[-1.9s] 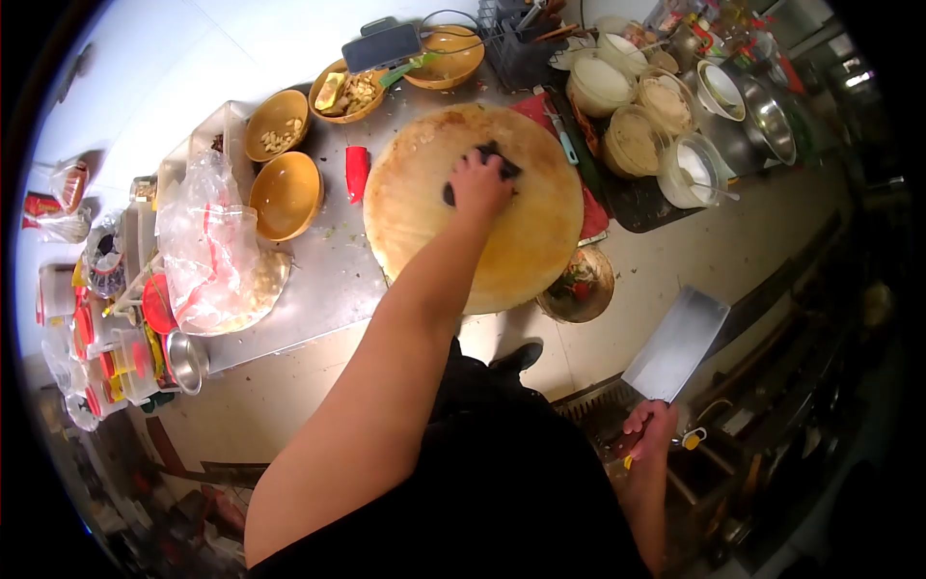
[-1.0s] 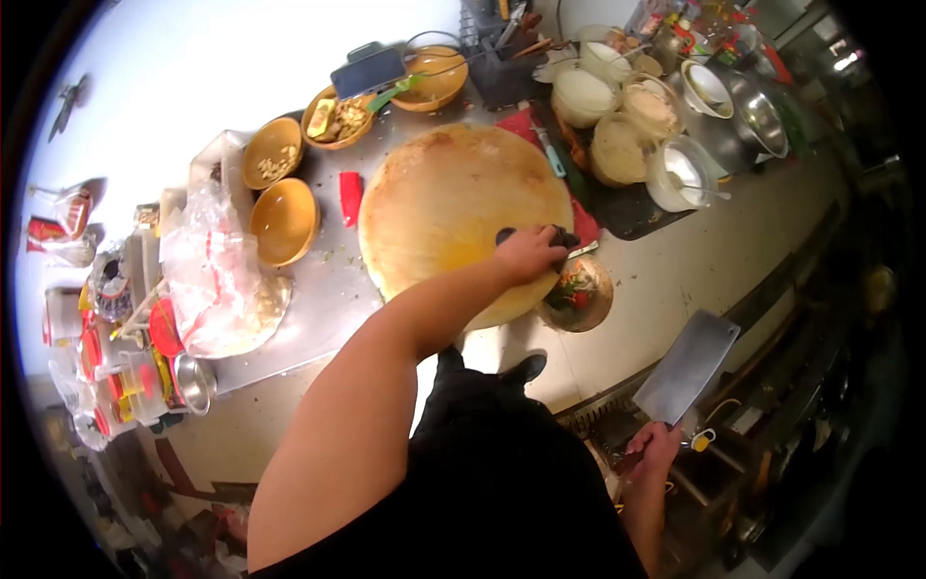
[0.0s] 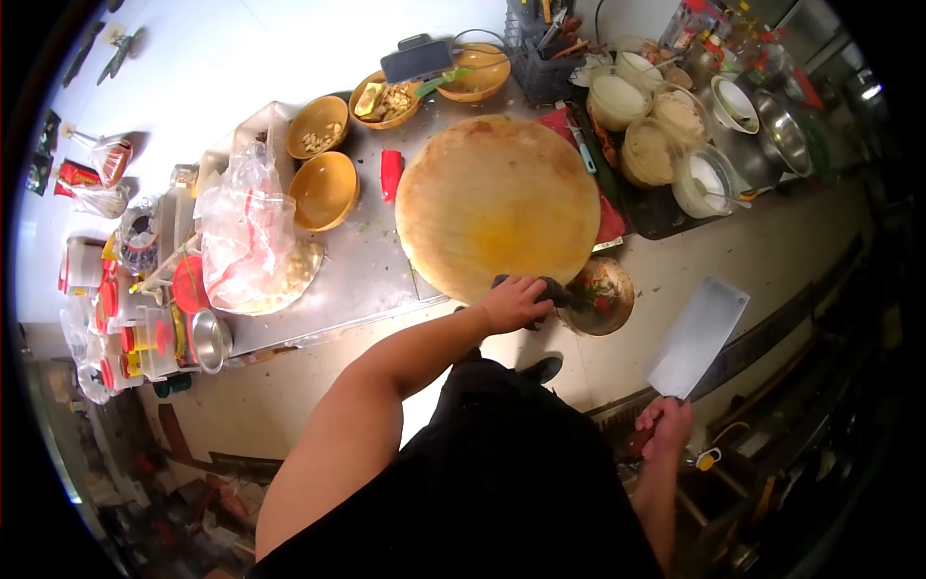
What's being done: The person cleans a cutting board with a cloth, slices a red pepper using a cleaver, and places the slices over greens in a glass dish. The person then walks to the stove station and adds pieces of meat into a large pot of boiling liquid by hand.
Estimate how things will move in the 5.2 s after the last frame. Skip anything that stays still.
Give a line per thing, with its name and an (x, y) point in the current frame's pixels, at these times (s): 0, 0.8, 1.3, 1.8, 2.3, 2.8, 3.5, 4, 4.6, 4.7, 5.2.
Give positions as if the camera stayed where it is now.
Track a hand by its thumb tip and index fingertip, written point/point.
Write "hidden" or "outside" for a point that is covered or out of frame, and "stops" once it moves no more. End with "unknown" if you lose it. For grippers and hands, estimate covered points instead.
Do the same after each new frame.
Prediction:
dark cleaning cloth: (541, 291) (473, 207) (499, 186) (474, 121) (474, 121) (468, 119) (401, 186) (528, 310) (367, 229) (406, 260) (617, 309)
steel cleaver: (699, 339) (682, 356) (663, 341) (656, 341) (661, 332) (654, 333) (635, 297) (655, 314) (652, 311) (654, 309) (683, 342)
red pepper: (391, 174) (391, 174) (391, 174) (392, 158) (425, 140) (528, 140) stops
left hand: (535, 309)/(549, 302) (469, 216)/(466, 192) (484, 200)/(493, 178) (393, 166)/(379, 159) (421, 151)/(421, 132) (482, 138)/(479, 126) (386, 213)/(389, 203) (502, 322)/(505, 313) (376, 266)/(373, 250) (420, 302)/(418, 286) (619, 330)/(628, 310)
right hand: (663, 399)/(668, 391) (649, 413)/(652, 413) (629, 399)/(631, 399) (620, 398)/(626, 392) (622, 391)/(626, 388) (616, 393)/(623, 386) (612, 367)/(619, 353) (638, 377)/(642, 369) (630, 374)/(635, 366) (630, 375)/(634, 365) (658, 402)/(662, 393)

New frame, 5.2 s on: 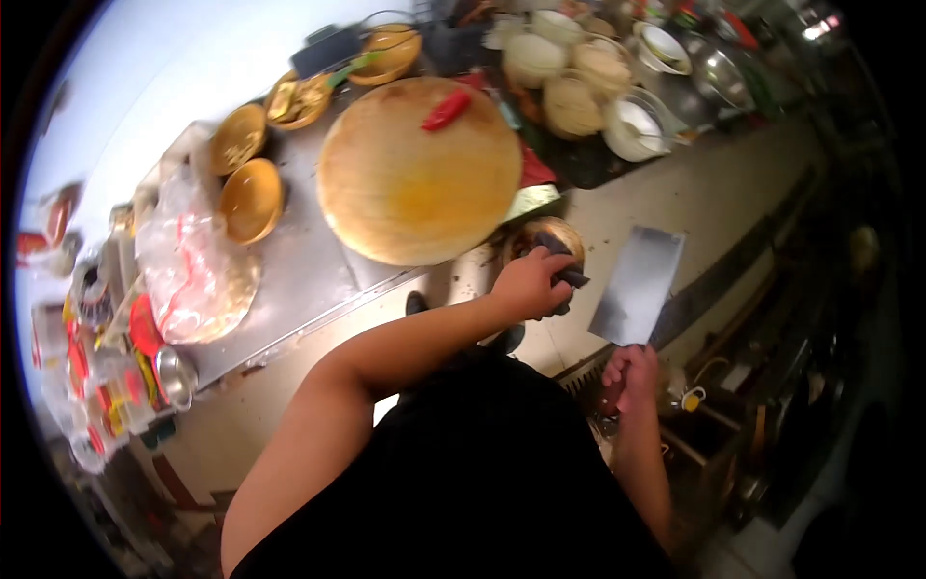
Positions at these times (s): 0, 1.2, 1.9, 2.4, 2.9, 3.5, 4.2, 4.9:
dark cleaning cloth: (560, 263) (391, 245) (284, 246) stops
steel cleaver: (637, 287) (670, 245) (512, 205) (523, 213) (507, 228) (495, 209) (481, 213) (471, 211)
red pepper: (446, 110) (446, 110) (460, 100) (454, 173) (458, 174) (453, 170) (448, 170) (439, 169)
left hand: (566, 284)/(572, 263) (391, 275)/(391, 258) (459, 120)/(451, 98) (451, 198)/(452, 168) (459, 218)/(461, 180) (462, 221)/(461, 182) (471, 228)/(468, 187) (423, 204)/(426, 201)
right hand: (622, 351)/(625, 342) (647, 314)/(650, 297) (518, 271)/(516, 260) (531, 251)/(536, 263) (516, 264)/(523, 276) (504, 246)/(517, 252) (489, 249)/(502, 252) (484, 246)/(501, 249)

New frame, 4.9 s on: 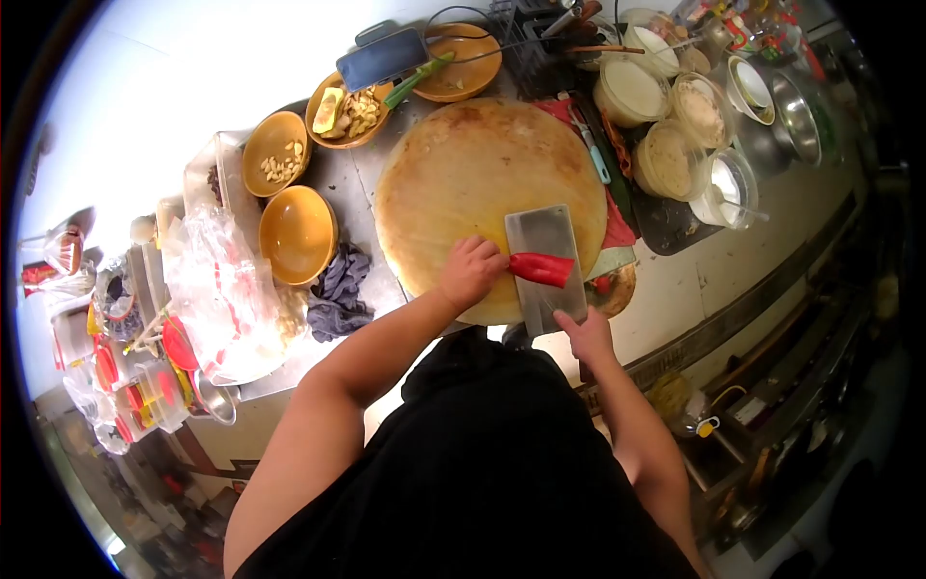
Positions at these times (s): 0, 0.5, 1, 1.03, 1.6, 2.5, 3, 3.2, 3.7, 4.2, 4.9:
steel cleaver: (547, 271) (511, 244) (606, 269) (606, 272) (596, 291) (606, 298) (589, 263) (543, 274) (529, 261) (566, 255) (560, 273)
red pepper: (540, 269) (538, 268) (538, 268) (538, 268) (555, 274) (542, 258) (535, 249) (534, 247) (531, 243) (540, 237) (538, 238)
red pepper half: hidden (507, 227) (448, 148) stops
left hand: (502, 267)/(505, 263) (505, 268)/(500, 247) (505, 229)/(502, 222) (516, 244)/(515, 236) (557, 273)/(553, 266) (633, 265)/(632, 253) (515, 270)/(507, 252) (522, 269)/(519, 247) (521, 269)/(523, 246) (505, 241)/(501, 225) (524, 261)/(536, 249)
right hand: (558, 315)/(572, 313) (526, 297)/(545, 289) (609, 331)/(619, 331) (608, 333)/(619, 334) (599, 349)/(606, 350) (606, 349)/(615, 349) (597, 327)/(597, 316) (576, 327)/(572, 315) (558, 315)/(558, 305) (588, 316)/(585, 307) (590, 330)/(596, 318)

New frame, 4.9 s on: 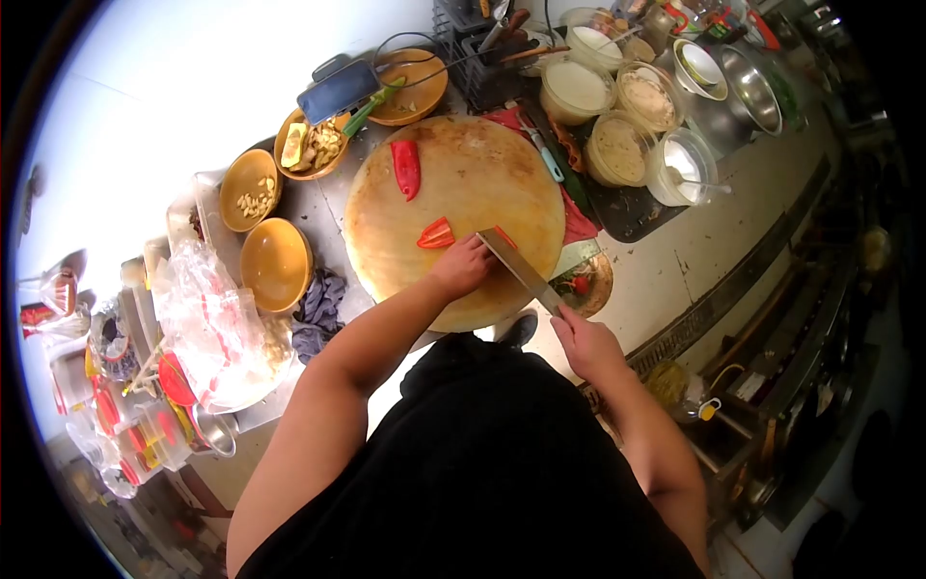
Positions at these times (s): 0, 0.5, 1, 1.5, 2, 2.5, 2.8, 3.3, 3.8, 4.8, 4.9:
steel cleaver: (521, 271) (503, 249) (509, 254) (503, 252) (501, 245) (499, 249) (495, 246) (495, 254) (497, 270) (487, 269) (487, 265)
red pepper: (499, 242) (499, 241) (500, 239) (497, 241) (498, 241) (497, 240) (496, 243) (495, 245) (493, 247) (491, 259) (494, 258)
left hand: (488, 265)/(499, 252) (487, 264)/(499, 250) (485, 266)/(499, 252) (483, 266)/(498, 252) (482, 268)/(495, 253) (481, 269)/(495, 255) (481, 269)/(495, 257) (478, 271)/(491, 258) (476, 276)/(491, 261) (471, 281)/(484, 264) (469, 281)/(480, 266)
right hand: (556, 321)/(563, 310) (539, 296)/(544, 284) (545, 300)/(546, 292) (539, 297)/(539, 290) (540, 290)/(538, 287) (541, 295)/(537, 295) (535, 289)/(535, 292) (536, 298)/(535, 294) (539, 313)/(538, 310) (530, 312)/(530, 309) (533, 309)/(532, 309)

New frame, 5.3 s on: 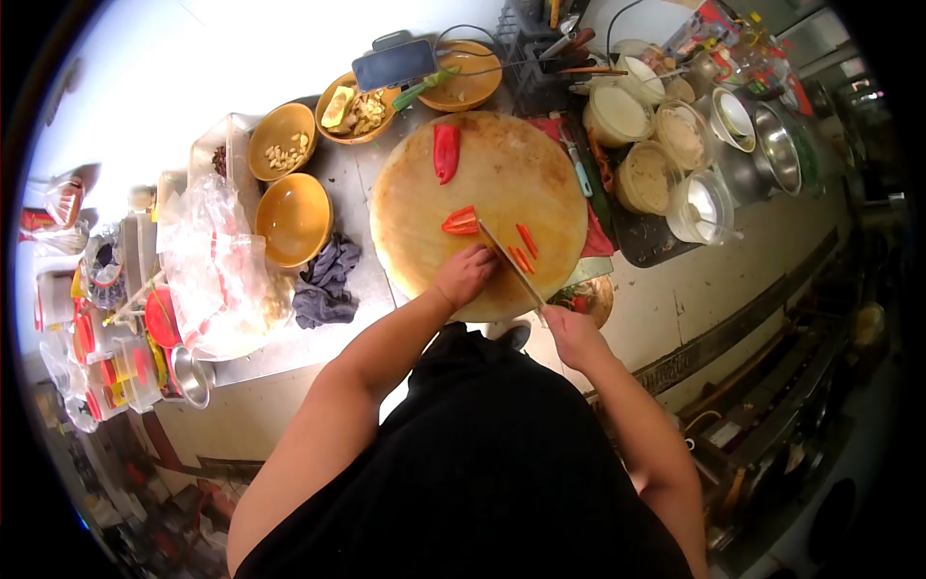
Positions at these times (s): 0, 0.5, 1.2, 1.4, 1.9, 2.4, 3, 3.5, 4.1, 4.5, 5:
steel cleaver: (511, 263) (516, 276) (521, 281) (531, 268) (513, 278) (499, 267) (491, 254) (495, 265) (478, 252) (490, 270) (489, 269)
left hand: (484, 274)/(496, 262) (489, 274)/(496, 264) (462, 232)/(466, 218) (485, 275)/(505, 267) (485, 278)/(506, 269) (478, 283)/(500, 271) (477, 284)/(493, 274) (479, 284)/(493, 273) (478, 285)/(493, 272) (477, 286)/(491, 275) (475, 285)/(485, 274)
right hand: (547, 310)/(544, 312) (552, 323)/(549, 325) (558, 330)/(555, 330) (566, 318)/(563, 318) (547, 322)/(548, 324) (535, 314)/(536, 315) (529, 298)/(530, 302) (527, 304)/(529, 307) (515, 288)/(518, 295) (527, 308)/(528, 313) (525, 308)/(527, 316)

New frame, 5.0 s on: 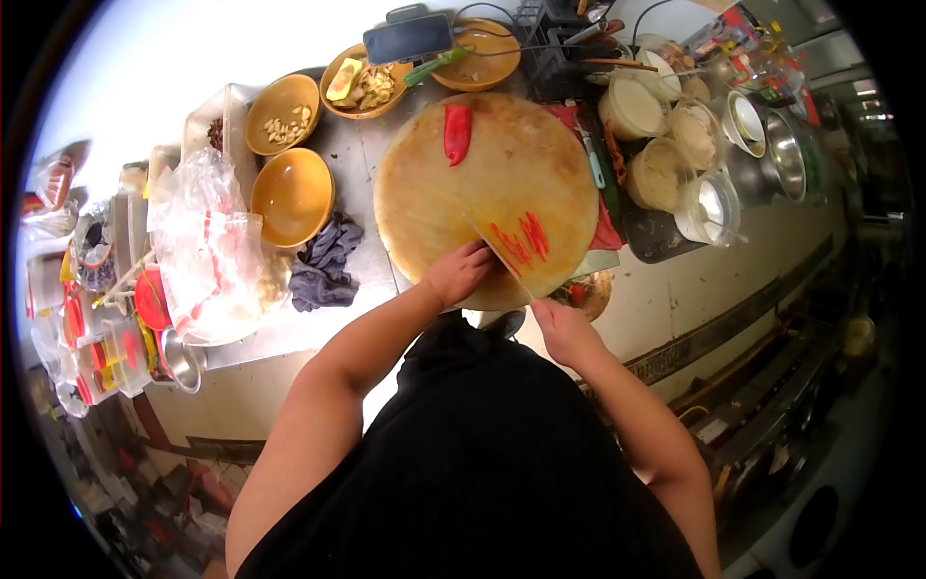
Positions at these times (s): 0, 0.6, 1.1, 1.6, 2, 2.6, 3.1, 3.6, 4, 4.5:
steel cleaver: (499, 258) (483, 237) (483, 236) (472, 226) (476, 238) (527, 219) (528, 260) (515, 284) (569, 308) (551, 268)
red pepper: (517, 243) (518, 243) (519, 244) (517, 241) (517, 244) (539, 230) (534, 226) (540, 233) (532, 229) (536, 236)
left hand: (482, 273)/(493, 262) (482, 273)/(491, 262) (478, 274)/(491, 261) (481, 272)/(490, 262) (481, 273)/(486, 264) (524, 233)/(523, 227) (493, 228)/(471, 220) (540, 231)/(521, 222) (505, 190)/(497, 173) (553, 239)/(536, 205)
right hand: (536, 300)/(535, 307) (517, 274)/(521, 284) (517, 275)/(519, 284) (510, 270)/(514, 282) (508, 280)/(510, 291) (553, 271)/(555, 266) (546, 308)/(569, 280) (530, 323)/(551, 293) (592, 342)/(601, 340) (575, 298)/(566, 340)

